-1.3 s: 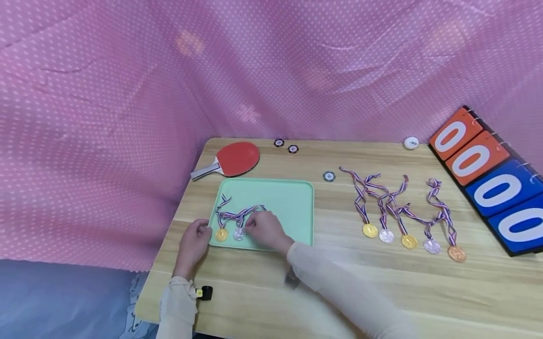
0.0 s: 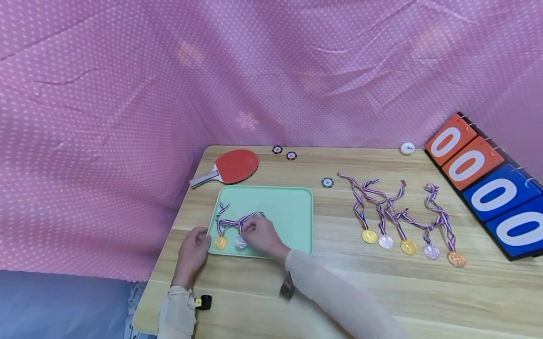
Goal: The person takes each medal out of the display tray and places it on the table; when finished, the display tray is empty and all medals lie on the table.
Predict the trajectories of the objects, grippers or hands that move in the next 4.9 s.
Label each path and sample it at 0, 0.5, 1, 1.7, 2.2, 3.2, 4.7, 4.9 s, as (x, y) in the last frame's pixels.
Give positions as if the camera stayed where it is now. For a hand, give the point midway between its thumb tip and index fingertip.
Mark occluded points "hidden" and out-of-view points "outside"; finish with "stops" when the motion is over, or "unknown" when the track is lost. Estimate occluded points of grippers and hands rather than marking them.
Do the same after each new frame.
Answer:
silver medal with striped ribbon: (241, 243) (253, 244) (277, 241) (310, 215) (338, 157) (353, 223) (354, 228) (354, 228)
right hand: (238, 234) (248, 233) (271, 229) (304, 201) (333, 149) (348, 214) (350, 214) (343, 211)

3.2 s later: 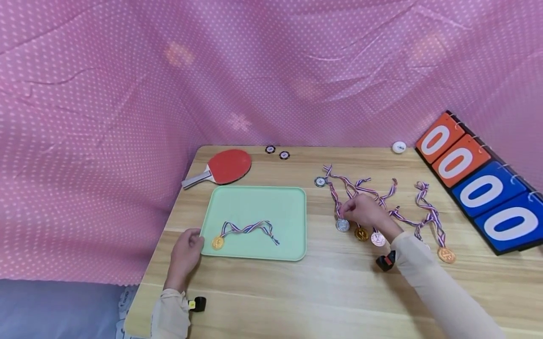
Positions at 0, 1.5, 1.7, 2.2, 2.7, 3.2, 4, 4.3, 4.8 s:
gold medal with striped ribbon: (217, 243) (217, 243) (217, 243) (217, 243) (217, 243) (216, 242) (233, 234) (248, 237) (275, 244)
right hand: (337, 215) (340, 215) (333, 213) (263, 232) (226, 234) (217, 235) (230, 227) (242, 225) (269, 233)

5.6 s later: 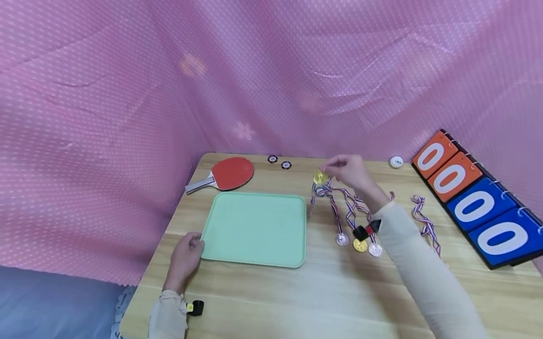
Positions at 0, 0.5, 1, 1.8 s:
gold medal with striped ribbon: (321, 178) (318, 193) (322, 224) (322, 230)
right hand: (318, 169) (317, 185) (319, 215) (317, 223)

